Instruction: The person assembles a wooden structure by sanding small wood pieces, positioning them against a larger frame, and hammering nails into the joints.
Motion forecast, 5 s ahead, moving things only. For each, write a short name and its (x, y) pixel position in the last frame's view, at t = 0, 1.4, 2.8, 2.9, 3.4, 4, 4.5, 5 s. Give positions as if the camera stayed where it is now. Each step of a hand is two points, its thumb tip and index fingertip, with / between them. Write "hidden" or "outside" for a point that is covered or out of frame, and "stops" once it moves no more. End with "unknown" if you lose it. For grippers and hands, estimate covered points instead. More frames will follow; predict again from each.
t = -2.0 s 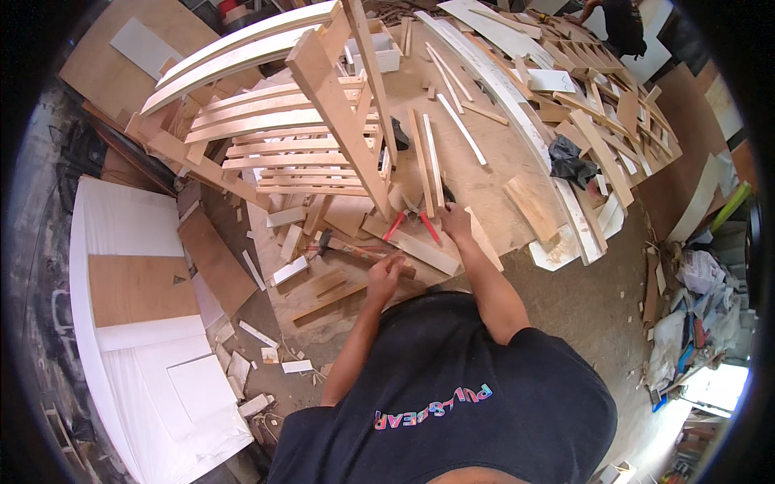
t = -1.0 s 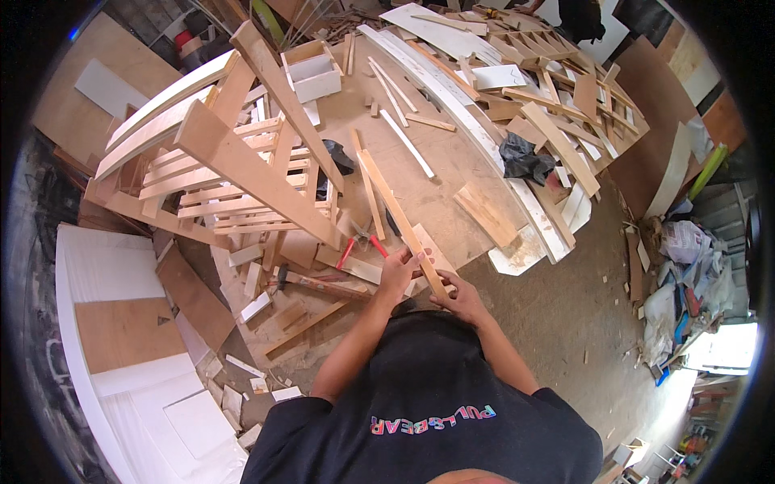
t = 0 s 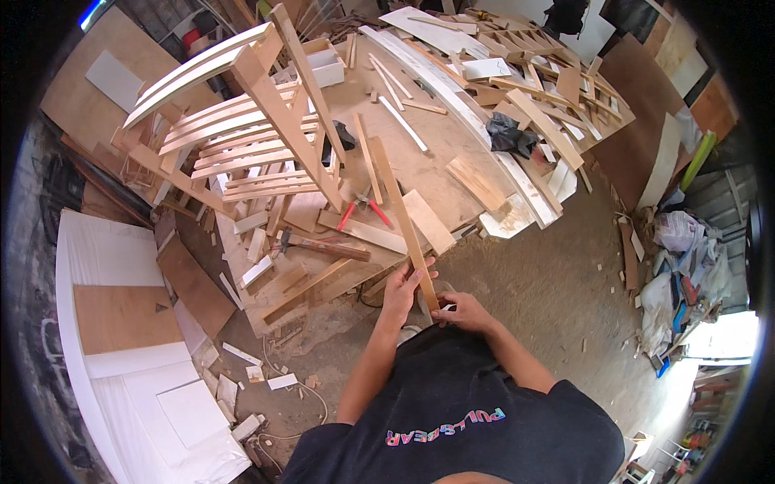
wooden-handled hammer: (322, 247) (322, 247) (322, 246) (322, 244) (337, 239) (411, 210) (430, 210) (502, 175)
curved wooden slat: (406, 224) (419, 168) stops
long wooden slat: (308, 289) (308, 289) (308, 289) (308, 289) (310, 295) (347, 280) (352, 274) (352, 275)
left hand: (421, 268)/(424, 253) (437, 238)/(434, 235) (344, 283)/(337, 270) (342, 284)/(335, 269) (339, 279)/(337, 270) (380, 265)/(375, 255) (402, 247)/(398, 239) (477, 189)/(477, 185)
right hand: (434, 313)/(431, 301) (457, 213)/(450, 206) (367, 259)/(361, 241) (361, 260)/(355, 243) (372, 255)/(374, 244) (435, 243)/(439, 241) (435, 237)/(440, 231) (498, 197)/(500, 195)

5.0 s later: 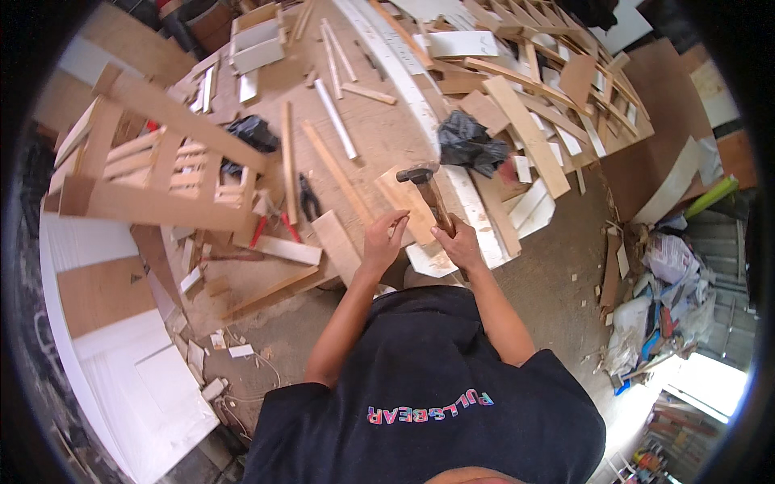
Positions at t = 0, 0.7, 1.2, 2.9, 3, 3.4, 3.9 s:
wooden-handled hammer: (437, 208) (520, 153) (495, 150) (311, 244) (300, 249) (314, 285) (350, 313)
black plastic bag: (470, 143) (468, 149) (460, 160) (468, 153) stops
left hand: (403, 220)/(406, 213) (462, 177)/(460, 165) (456, 187)/(436, 168) (322, 281)/(318, 270) (312, 284)/(310, 276) (302, 270)/(301, 263) (312, 263)/(309, 253)
right hand: (432, 230)/(440, 222) (492, 173)/(496, 177) (473, 186)/(485, 177) (333, 264)/(339, 248) (325, 266)/(330, 251) (332, 293)/(344, 286) (355, 318)/(362, 314)

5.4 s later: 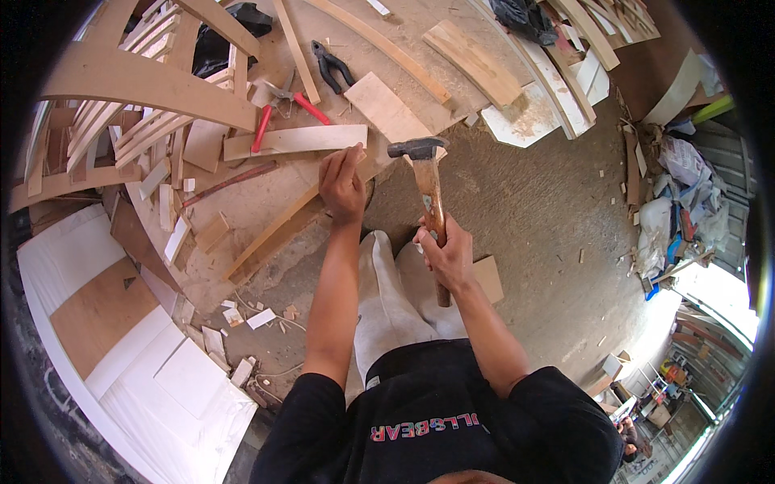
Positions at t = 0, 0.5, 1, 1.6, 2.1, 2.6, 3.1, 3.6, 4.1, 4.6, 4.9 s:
wooden-handled hammer: (431, 202) (424, 195) (389, 178) (400, 175) (397, 176) (391, 177) (398, 180) (393, 177) (409, 184) (425, 173) (455, 131)
long wooden slat: (297, 211) (295, 211) (295, 211) (294, 208) (295, 210) (292, 210) (293, 211) (293, 208) (290, 215) (283, 220) (283, 220)
left hand: (352, 161)/(359, 144) (356, 155)/(339, 140) (358, 155)/(346, 149) (358, 155)/(344, 137) (360, 153)/(354, 149) (359, 154)/(346, 151) (355, 155)/(343, 140) (349, 158)/(329, 132) (358, 165)/(341, 137) (362, 159)/(355, 145) (408, 127)/(405, 117)
right hand: (422, 233)/(423, 224) (422, 223)/(429, 207) (410, 211)/(405, 168) (411, 210)/(414, 166) (411, 213)/(412, 169) (407, 211)/(403, 170) (412, 214)/(412, 170) (407, 212)/(402, 172) (419, 225)/(423, 186) (432, 215)/(441, 171) (454, 174)/(474, 137)

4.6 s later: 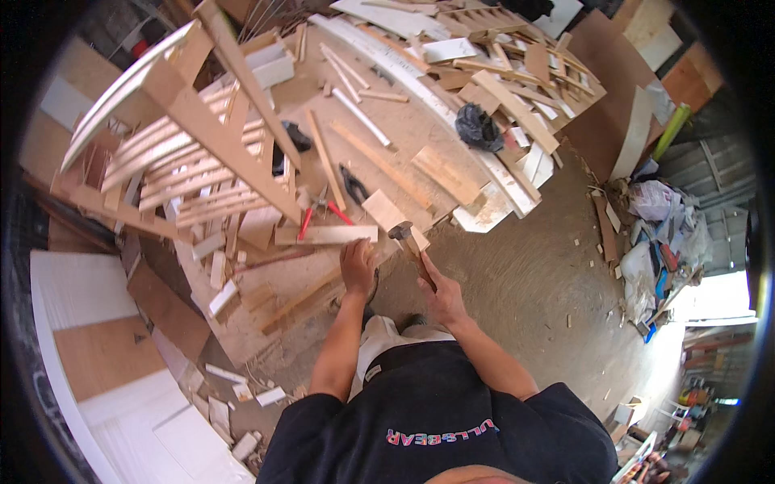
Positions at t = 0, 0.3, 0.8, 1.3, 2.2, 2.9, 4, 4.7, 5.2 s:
wooden-handled hammer: (415, 255) (433, 226) (502, 158) (509, 152) (505, 155) (440, 223) (299, 325) stops
left hand: (373, 250)/(369, 240) (404, 226)/(402, 220) (473, 147)/(477, 141) (469, 150)/(467, 142) (458, 132)/(455, 131) (383, 229)/(377, 220) (265, 324)/(262, 321) stops
right hand: (422, 283)/(426, 253) (434, 254)/(445, 228) (505, 175)/(512, 163) (514, 162)/(515, 158) (509, 171)/(512, 160) (446, 249)/(447, 229) (308, 350)/(314, 327) stops

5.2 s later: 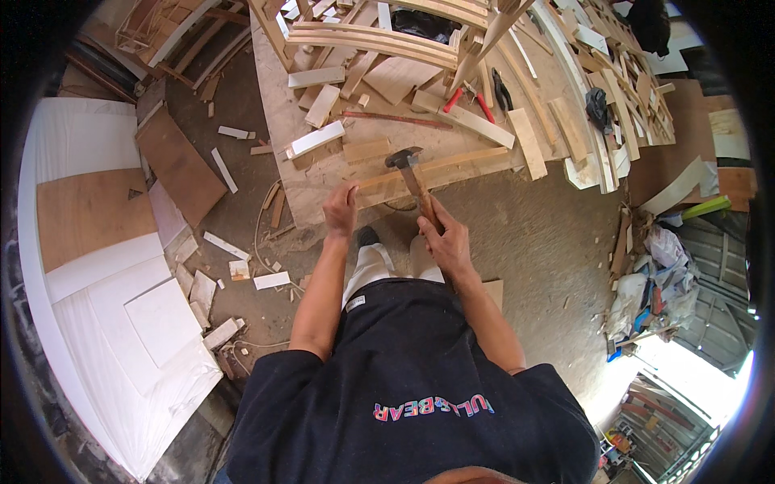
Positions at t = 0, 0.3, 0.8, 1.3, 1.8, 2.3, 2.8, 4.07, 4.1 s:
wooden-handled hammer: (419, 194) (395, 208) (369, 211) (369, 213) (375, 212) (367, 218) (367, 216) (444, 146) (445, 144)
long wooden slat: (436, 167) (433, 167) (431, 169) (431, 169) (430, 168) (427, 170) (427, 168) (318, 169) (318, 167)
left hand: (354, 186)/(354, 182) (356, 187)/(346, 173) (357, 188)/(347, 176) (357, 189)/(348, 180) (360, 191)/(345, 173) (359, 190)/(350, 176) (361, 189)/(352, 178) (217, 192)/(204, 186) (215, 191)/(202, 186)
right hand: (421, 221)/(430, 198) (405, 232)/(412, 201) (390, 232)/(393, 202) (389, 233)/(390, 202) (394, 231)/(399, 201) (390, 235)/(392, 203) (391, 233)/(394, 203) (442, 167)/(437, 144) (443, 165)/(437, 142)

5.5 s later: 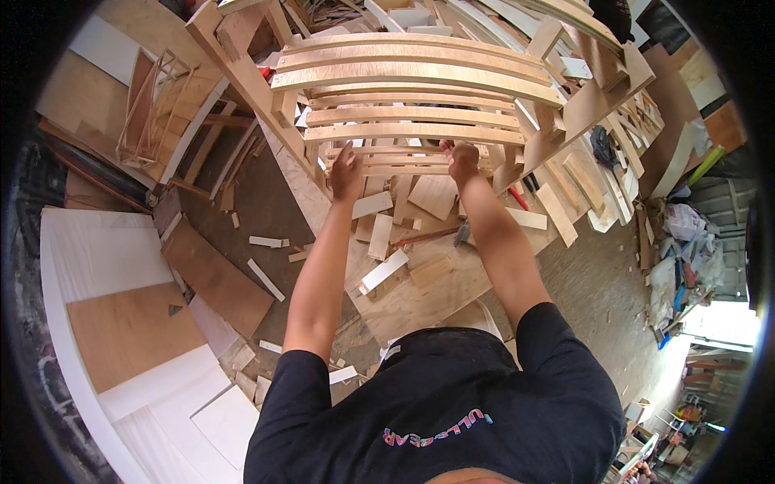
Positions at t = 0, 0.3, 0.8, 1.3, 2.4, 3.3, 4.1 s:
wooden-handled hammer: (467, 235) (467, 235) (467, 235) (467, 235) (484, 208) (493, 193) (490, 181)
long wooden slat: (403, 151) (405, 152) (405, 150) (411, 148) (428, 150) stops
left hand: (361, 157)/(350, 143) (375, 161)/(364, 141) (377, 161)/(364, 144) (384, 153)/(376, 138) (421, 138)/(415, 127) (426, 139)/(418, 129) (430, 143)/(423, 132)
right hand: (455, 138)/(454, 133) (450, 139)/(452, 131) (440, 126)/(440, 126) (486, 251)/(496, 233) (479, 240)/(491, 225) (485, 188)/(496, 164) (479, 179)/(495, 159)

